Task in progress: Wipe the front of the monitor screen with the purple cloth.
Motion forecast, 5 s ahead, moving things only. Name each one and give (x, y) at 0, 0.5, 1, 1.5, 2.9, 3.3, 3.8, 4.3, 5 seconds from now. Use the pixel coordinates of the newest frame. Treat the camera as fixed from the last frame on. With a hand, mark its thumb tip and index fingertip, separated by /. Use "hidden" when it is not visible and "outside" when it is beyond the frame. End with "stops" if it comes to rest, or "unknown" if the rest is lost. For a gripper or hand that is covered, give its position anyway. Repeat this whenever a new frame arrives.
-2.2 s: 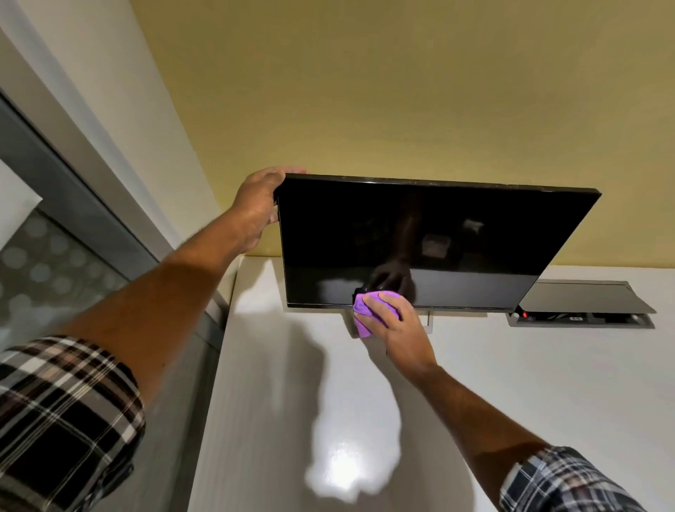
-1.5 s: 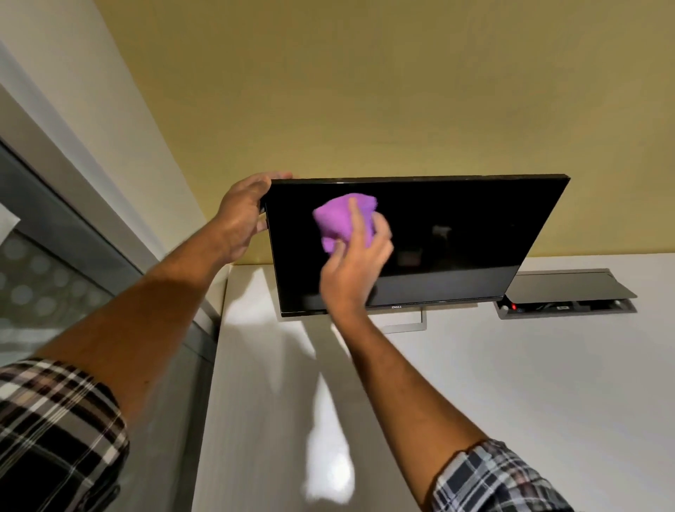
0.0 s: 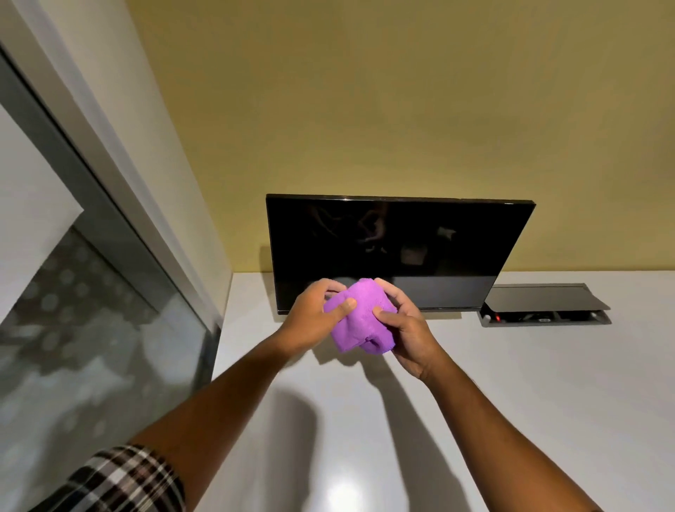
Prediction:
purple cloth: (362, 316) (375, 329) (371, 315) (375, 320) (463, 222) (353, 222) (317, 220) (269, 221) (504, 253)
left hand: (356, 301)/(350, 294) (354, 313)/(354, 307) (348, 301)/(360, 298) (382, 280)/(388, 300) (383, 169)/(391, 198) (377, 164)/(387, 201) (296, 117)/(325, 160) (277, 141)/(308, 189) (298, 160)/(319, 187)
right hand: (372, 310)/(371, 285) (389, 316)/(379, 297) (389, 307)/(384, 287) (356, 337)/(387, 292) (451, 251)/(481, 213) (345, 255)/(365, 207) (316, 253)/(327, 206) (262, 253)/(280, 200) (486, 283)/(514, 249)

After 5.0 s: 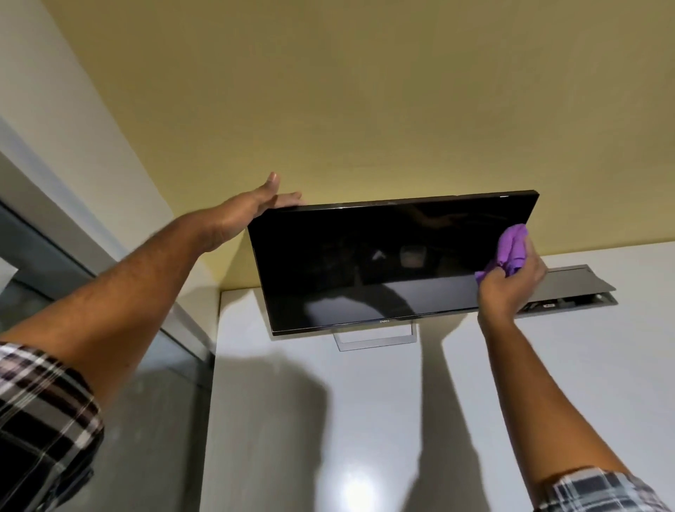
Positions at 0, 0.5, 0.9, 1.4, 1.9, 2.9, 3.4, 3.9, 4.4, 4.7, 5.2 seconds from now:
purple cloth: (510, 251) (298, 263) (249, 290) (491, 277) (285, 308) (396, 316) (303, 338) (305, 341) (280, 312) (258, 239) (260, 285)
left hand: (276, 174)/(304, 200) (276, 181)/(299, 205) (286, 188)/(306, 206) (286, 190)/(305, 205) (285, 193)/(305, 206) (280, 200)/(300, 208) (281, 202)/(302, 208) (280, 202)/(302, 208) (240, 180)/(274, 191) (222, 174)/(272, 203) (227, 177)/(269, 209)
right hand: (493, 285)/(520, 245) (299, 299)/(306, 251) (260, 316)/(254, 274) (482, 306)/(503, 270) (283, 345)/(285, 299) (392, 337)/(398, 310) (303, 347)/(303, 357) (301, 362)/(300, 357) (284, 313)/(306, 280) (261, 264)/(254, 227) (258, 314)/(260, 274)

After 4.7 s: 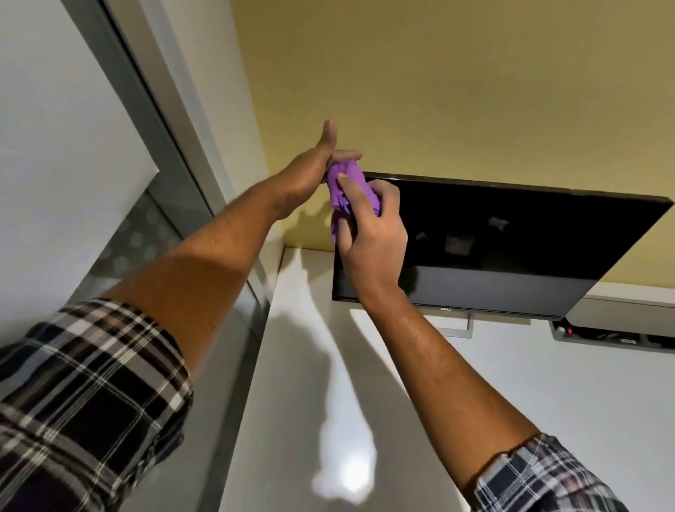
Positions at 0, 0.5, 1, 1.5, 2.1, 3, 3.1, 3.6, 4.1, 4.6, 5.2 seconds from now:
purple cloth: (350, 192) (334, 242) (347, 317) (377, 304) (411, 315) (365, 168) (373, 169) (522, 185) (397, 169) (537, 197) (505, 156)
left hand: (333, 119)/(368, 160) (335, 124)/(363, 167) (349, 141)/(367, 167) (353, 143)/(369, 167) (354, 148)/(367, 164) (321, 192)/(343, 185) (327, 188)/(342, 179) (340, 183)/(337, 172) (336, 180)/(341, 170) (388, 193)/(379, 163) (409, 198)/(393, 165)
right hand: (347, 218)/(349, 180) (327, 269)/(337, 231) (352, 332)/(345, 314) (393, 337)/(380, 306) (399, 314)/(397, 324) (359, 193)/(350, 165) (367, 192)/(359, 165) (527, 216)/(511, 173) (388, 192)/(379, 156) (527, 226)/(519, 198) (528, 176)/(503, 129)

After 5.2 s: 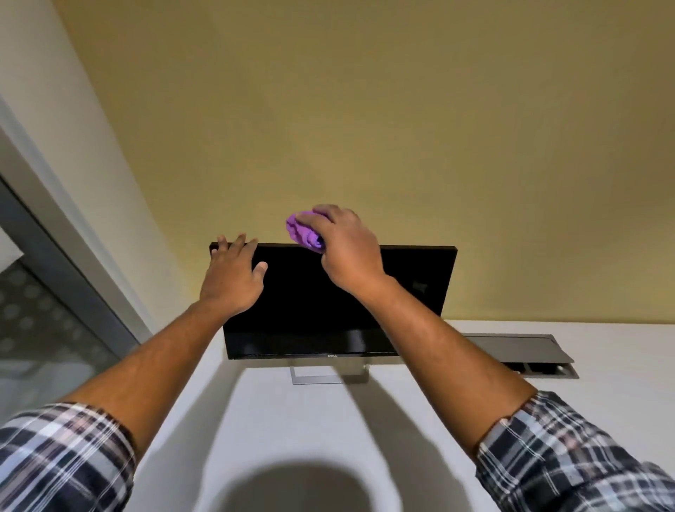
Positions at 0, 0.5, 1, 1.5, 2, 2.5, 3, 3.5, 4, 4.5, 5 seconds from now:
purple cloth: (307, 230) (333, 246) (449, 264) (298, 244) (468, 263) (299, 279) (247, 224) (363, 245) (479, 257) (456, 300) (480, 288)
left hand: (261, 262)/(252, 239) (254, 265)/(252, 235) (250, 265)/(252, 235) (240, 269)/(251, 235) (241, 268)/(252, 233) (222, 266)/(221, 233) (209, 272)/(223, 234) (213, 275)/(220, 234) (272, 271)/(270, 232) (364, 280)/(366, 241) (356, 285)/(366, 241)
right hand: (326, 242)/(302, 213) (349, 253)/(326, 235) (447, 260)/(450, 257) (311, 258)/(299, 232) (483, 279)/(473, 258) (307, 310)/(301, 274) (263, 249)/(245, 213) (377, 261)/(360, 235) (490, 278)/(487, 239) (458, 315)/(458, 284) (488, 303)/(480, 278)

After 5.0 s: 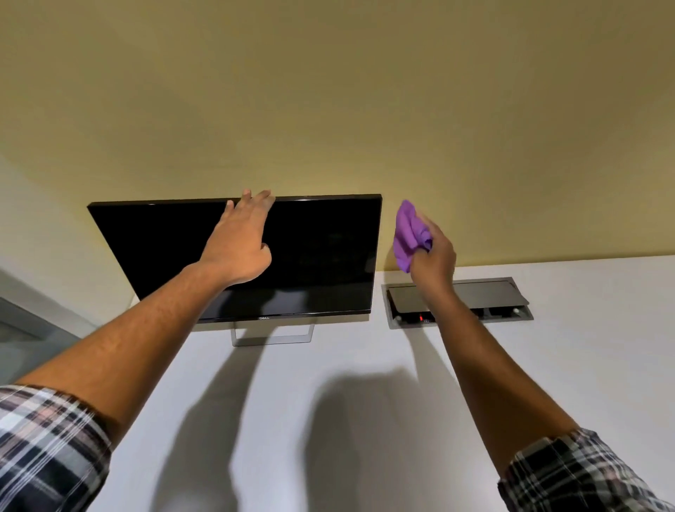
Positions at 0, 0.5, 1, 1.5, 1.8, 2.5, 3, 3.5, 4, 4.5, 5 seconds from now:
purple cloth: (410, 235) (376, 269) (386, 320) (383, 259) (373, 320) (300, 338) (162, 323) (19, 226) (79, 229) (122, 305) (101, 308)
left hand: (259, 243)/(268, 191) (257, 246)/(270, 191) (257, 246)/(271, 192) (257, 245)/(270, 192) (259, 246)/(271, 192) (282, 324)/(285, 332) (158, 308)/(149, 311) (43, 234)/(2, 207) (92, 235)/(69, 212) (135, 308)/(132, 287) (103, 316)/(95, 299)
right hand: (419, 252)/(410, 223) (376, 302)/(386, 257) (388, 313)/(385, 316) (382, 270)/(382, 242) (377, 311)/(371, 326) (312, 344)/(305, 329) (231, 281)/(232, 270) (125, 233)/(159, 190) (126, 235)/(168, 200) (128, 241)/(163, 199) (130, 245)/(162, 200)

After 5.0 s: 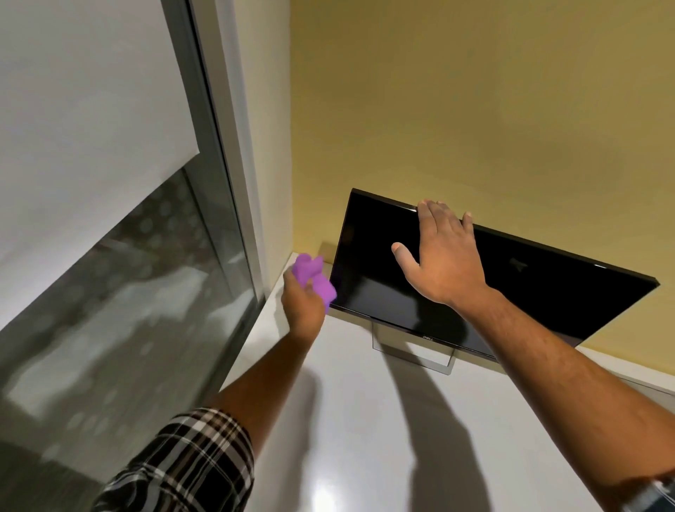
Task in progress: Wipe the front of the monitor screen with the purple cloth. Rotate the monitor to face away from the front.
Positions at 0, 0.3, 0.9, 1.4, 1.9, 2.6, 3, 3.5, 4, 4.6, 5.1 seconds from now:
purple cloth: (313, 279) (331, 256) (325, 360) (358, 356) (415, 380) (450, 423) (457, 510) outside stops
left hand: (310, 285)/(305, 267) (335, 270)/(330, 235) (318, 348)/(317, 335) (355, 343)/(351, 325) (394, 350)/(385, 336) (417, 393)/(402, 375) (418, 481)/(411, 454) (407, 467)/(395, 460) (414, 338)/(400, 315) (397, 218)/(379, 173) (391, 229)/(370, 195)
right hand: (398, 242)/(426, 205) (398, 243)/(426, 205) (398, 248)/(425, 206) (410, 298)/(410, 272) (413, 379)/(421, 362) (477, 438)/(474, 418) outside (491, 495)/(500, 485) (520, 384)/(526, 363) (589, 286)/(621, 261) (597, 289)/(624, 261)

